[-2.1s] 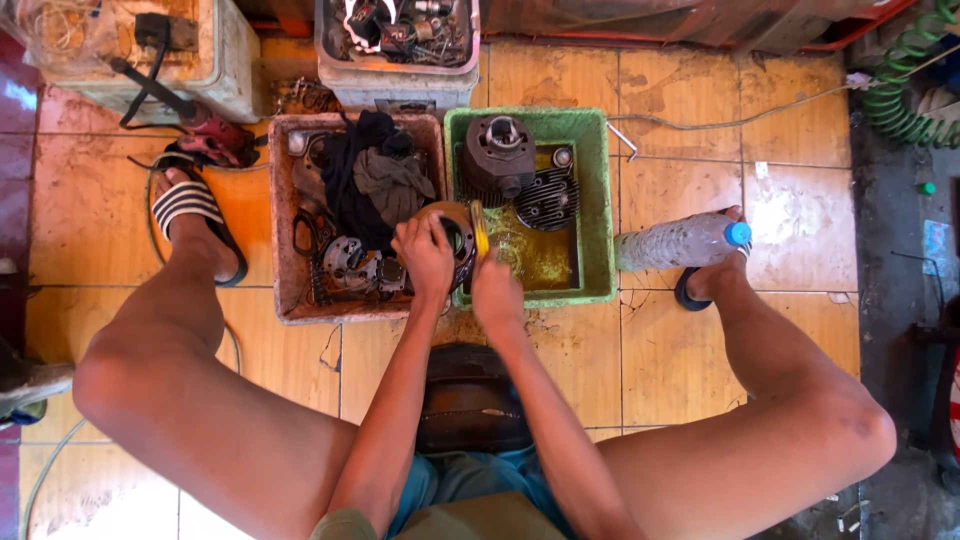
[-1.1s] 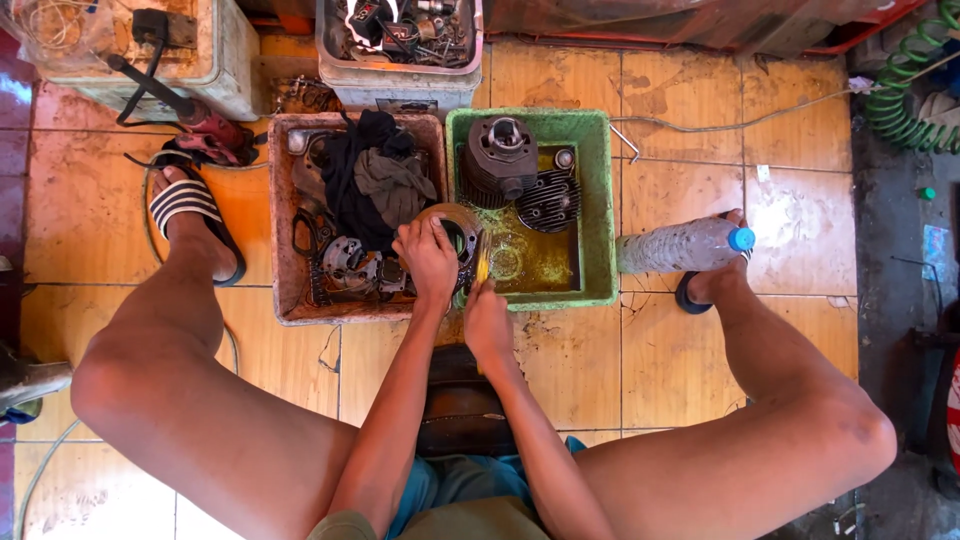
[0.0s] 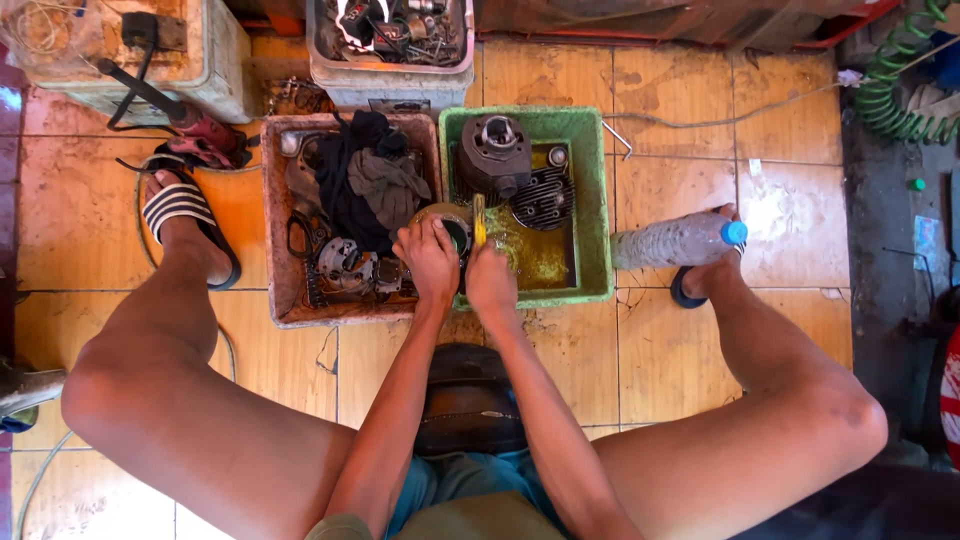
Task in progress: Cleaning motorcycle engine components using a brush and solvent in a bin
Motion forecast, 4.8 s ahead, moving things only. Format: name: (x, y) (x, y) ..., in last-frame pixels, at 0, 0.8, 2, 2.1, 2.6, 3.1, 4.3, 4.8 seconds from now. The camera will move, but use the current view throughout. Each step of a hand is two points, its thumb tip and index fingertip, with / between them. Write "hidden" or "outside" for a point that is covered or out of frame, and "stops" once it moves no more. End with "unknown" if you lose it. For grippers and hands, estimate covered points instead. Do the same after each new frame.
yellow-handled brush: (480, 233) (477, 237) (481, 261) (480, 250) (477, 225) (455, 206) (464, 202) (485, 219)
left hand: (436, 224)/(441, 221) (429, 221)/(436, 219) (421, 222)/(431, 220) (421, 223)/(432, 220) (421, 221)/(431, 218) (419, 224)/(429, 220) (413, 225)/(419, 228) (411, 224)/(419, 226)
right hand: (476, 260)/(480, 257) (472, 264)/(480, 262) (482, 293)/(493, 276) (478, 283)/(490, 268) (481, 246)/(485, 249) (466, 222)/(473, 225) (476, 208)/(484, 201) (497, 232)/(505, 237)

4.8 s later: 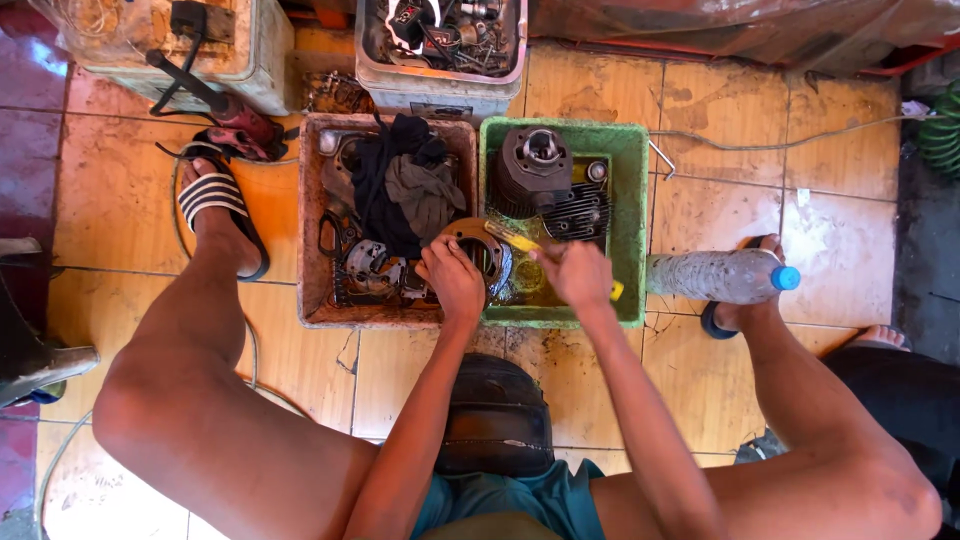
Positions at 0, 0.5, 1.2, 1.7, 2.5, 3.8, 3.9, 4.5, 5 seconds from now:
yellow-handled brush: (522, 243) (509, 245) (517, 264) (516, 262) (486, 227) (490, 240) (497, 253) (510, 272) (504, 261)
right hand: (533, 258)/(540, 262) (512, 264)/(516, 264) (519, 287)/(523, 286) (521, 284)/(524, 286) (498, 236)/(505, 235) (495, 256)/(501, 261) (498, 275)/(502, 273) (512, 292)/(517, 297) (504, 285)/(508, 293)

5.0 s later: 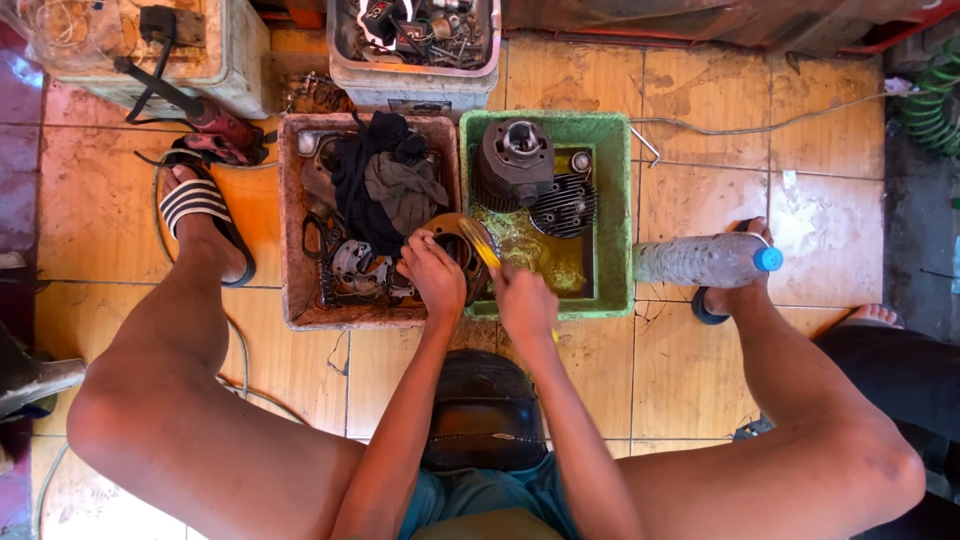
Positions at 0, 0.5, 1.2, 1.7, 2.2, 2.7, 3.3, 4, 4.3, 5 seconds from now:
yellow-handled brush: (486, 252) (485, 265) (482, 264) (482, 257) (484, 253) (484, 251) (489, 234) (497, 264) (489, 234) (493, 272)
right hand: (487, 276)/(492, 284) (488, 287)/(492, 289) (477, 296)/(488, 293) (476, 289)/(486, 285) (482, 285)/(493, 271) (478, 288)/(490, 272) (494, 265)/(499, 262) (493, 289)/(503, 281) (493, 264)/(499, 263) (485, 301)/(499, 289)

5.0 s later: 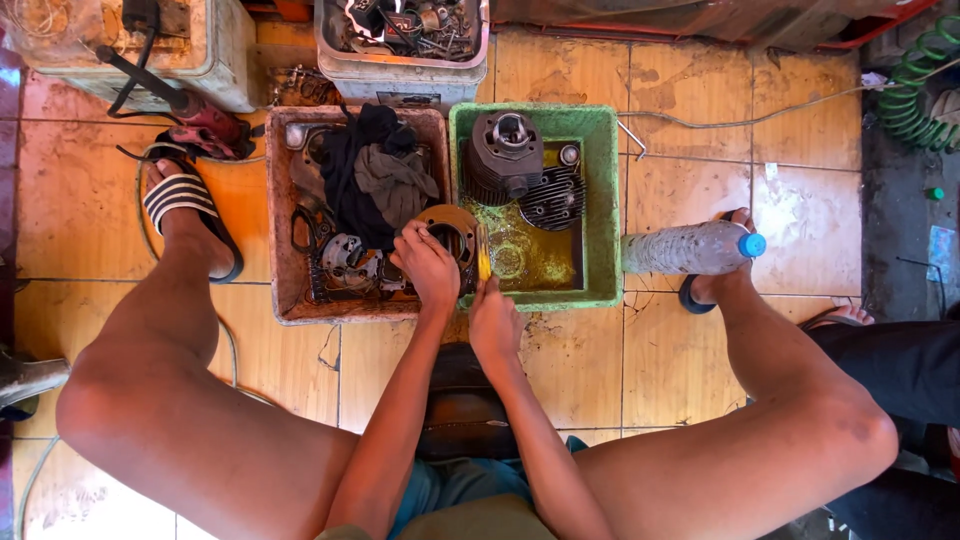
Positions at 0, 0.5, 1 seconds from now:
yellow-handled brush: (485, 264) (487, 244) (487, 243)
right hand: (477, 292)/(490, 281) (490, 269)/(497, 273) (495, 264)/(501, 276)

